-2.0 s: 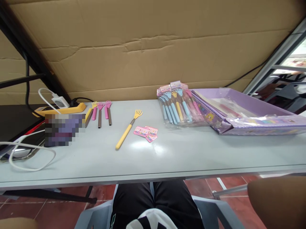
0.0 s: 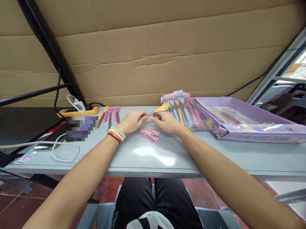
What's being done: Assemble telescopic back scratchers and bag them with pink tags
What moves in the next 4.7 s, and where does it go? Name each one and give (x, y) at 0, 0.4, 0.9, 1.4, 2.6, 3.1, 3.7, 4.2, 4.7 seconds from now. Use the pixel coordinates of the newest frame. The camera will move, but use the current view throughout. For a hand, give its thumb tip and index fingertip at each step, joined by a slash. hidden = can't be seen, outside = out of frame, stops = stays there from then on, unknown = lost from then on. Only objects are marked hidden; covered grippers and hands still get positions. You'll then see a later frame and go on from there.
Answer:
yellow telescopic back scratcher: (149, 115) (149, 114) (143, 122) (143, 123) (143, 123) (144, 124) (143, 124) (139, 126) (139, 126)
clear plastic bag: hidden hidden hidden hidden hidden hidden (225, 77) (136, 91) (140, 97)
left hand: (146, 117)/(146, 118) (147, 115)/(147, 119) (145, 121)/(141, 124) (144, 122)/(141, 125) (143, 122)/(142, 126) (144, 124)/(141, 126) (145, 124)/(142, 126) (146, 114)/(146, 120) (139, 113)/(136, 118)
right hand: (150, 118)/(154, 122) (151, 119)/(153, 122) (152, 129)/(152, 129) (151, 131)/(152, 131) unknown

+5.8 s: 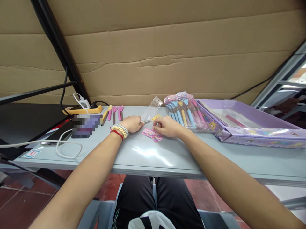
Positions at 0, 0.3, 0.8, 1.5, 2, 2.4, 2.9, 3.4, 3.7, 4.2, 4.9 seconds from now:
yellow telescopic back scratcher: (144, 123) (142, 122) (149, 113) (161, 114) (174, 110) (167, 119) (171, 114) (170, 114) (168, 114) (169, 118) (171, 116)
clear plastic bag: (148, 114) (148, 113) (150, 107) (155, 96) (136, 91) (134, 90) (137, 102) (137, 112) (136, 114) (135, 111) (136, 114)
left hand: (144, 123)/(139, 125) (142, 123)/(138, 125) (148, 117)/(144, 121) (152, 115)/(150, 119) (142, 103)/(141, 107) (142, 102)/(141, 104) (141, 103)/(139, 108) (146, 121)/(150, 106) (146, 119)/(150, 108) (145, 116)/(154, 106) (149, 116)/(155, 110)
right hand: (154, 128)/(155, 130) (154, 129)/(155, 130) (155, 123)/(157, 127) (161, 106)/(163, 112) (175, 94)/(172, 106) (152, 122)/(160, 118) (162, 115)/(162, 111) (162, 114)/(161, 112) (160, 116)/(159, 111) (158, 120)/(159, 112) (154, 116)/(165, 117)

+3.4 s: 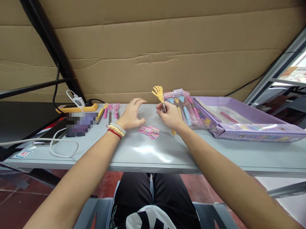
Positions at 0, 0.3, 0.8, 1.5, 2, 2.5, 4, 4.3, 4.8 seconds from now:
yellow telescopic back scratcher: (166, 111) (164, 111) (165, 115) (166, 114) (167, 112) (167, 112) (166, 120) (167, 118) (168, 118)
left hand: (142, 118)/(146, 103) (142, 117)/(146, 105) (142, 114)/(150, 103) (145, 113)/(151, 107) (148, 118)/(150, 110) (147, 115)/(147, 110) (143, 116)/(146, 111) (143, 115)/(145, 108) (143, 115)/(144, 108)
right hand: (158, 111)/(157, 110) (156, 114)/(155, 108) (154, 117)/(155, 109) (150, 114)/(161, 114) (151, 116)/(163, 115) (154, 112)/(164, 114) (155, 118)/(152, 114) (156, 119)/(155, 112) (157, 123)/(155, 110)

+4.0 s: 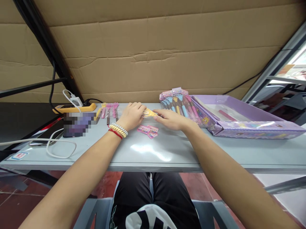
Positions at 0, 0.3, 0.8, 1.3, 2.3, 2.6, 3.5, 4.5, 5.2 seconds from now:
yellow telescopic back scratcher: (165, 119) (166, 117) (166, 117) (165, 120) (163, 119) (159, 117) (136, 107) (141, 105) (142, 101)
clear plastic bag: (127, 111) (127, 111) (127, 111) (129, 113) (126, 98) (118, 90) (124, 98) (138, 103) (139, 99)
left hand: (142, 115)/(145, 111) (142, 114)/(143, 107) (142, 114)/(143, 107) (144, 118)/(148, 115) (148, 104)/(148, 110) (145, 102)/(144, 107) (143, 103)/(143, 108) (153, 118)/(151, 125) (152, 111)/(149, 112)
right hand: (154, 117)/(151, 113) (155, 118)/(154, 111) (156, 122)/(154, 109) (151, 118)/(152, 119) (150, 118)/(151, 104) (151, 119)/(151, 106) (153, 124)/(150, 108) (150, 125)/(146, 110) (149, 124)/(147, 105)

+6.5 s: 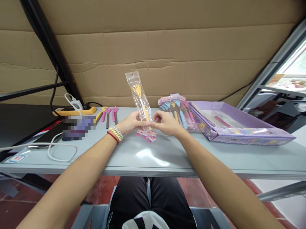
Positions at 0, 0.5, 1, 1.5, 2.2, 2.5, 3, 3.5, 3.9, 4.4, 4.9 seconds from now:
yellow telescopic back scratcher: (143, 106) (145, 109) (148, 114) (150, 110) (138, 99) (144, 100) (145, 101) (151, 109) (153, 110) (154, 112) (150, 111)
clear plastic bag: (141, 101) (143, 104) (147, 111) (149, 106) (137, 91) (147, 87) (149, 90) (159, 102) (160, 106) stops
pink paper tag: (151, 133) (151, 133) (151, 133) (151, 133) (151, 133) (151, 133) (154, 120) (175, 98) (180, 103) (186, 102) (187, 100)
left hand: (151, 124)/(150, 118) (153, 125)/(151, 119) (154, 125)/(151, 120) (154, 122)/(154, 115) (143, 115)/(140, 105) (140, 116)/(141, 107) (139, 116)/(142, 110) (138, 119)/(143, 116) (136, 119)/(143, 116) (136, 120)/(143, 117) (132, 117)/(138, 114)
right hand: (148, 124)/(154, 121) (148, 126)/(156, 126) (148, 125)/(157, 127) (148, 124)/(158, 126) (153, 128)/(154, 127) (151, 135)/(157, 134) (156, 120)/(157, 121) (173, 104)/(174, 107) (177, 104)/(179, 107) (184, 103)/(186, 105) (187, 97)/(192, 101)

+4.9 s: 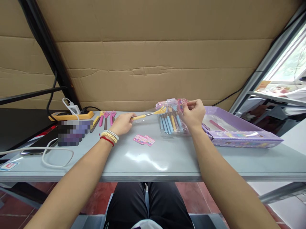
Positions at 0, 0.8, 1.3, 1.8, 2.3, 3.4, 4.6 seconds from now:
yellow telescopic back scratcher: (147, 115) (147, 116) (146, 115) (147, 116) (146, 116) (153, 117) (160, 108)
clear plastic bag: (156, 112) (155, 113) (154, 113) (155, 113) (155, 113) (160, 112) (167, 98)
pink paper tag: (182, 105) (180, 106) (178, 106) (177, 106) (178, 108) (179, 101) (184, 81)
left hand: (130, 121)/(136, 118) (131, 121)/(135, 119) (130, 121)/(135, 119) (130, 121)/(135, 119) (130, 121)/(135, 120) (140, 125)/(142, 124) (149, 121)/(143, 121)
right hand: (183, 102)/(187, 106) (178, 107)/(186, 105) (177, 107)/(178, 102) (176, 110)/(178, 105) (176, 115)/(174, 110) (179, 103)/(184, 102) (149, 127)/(147, 128)

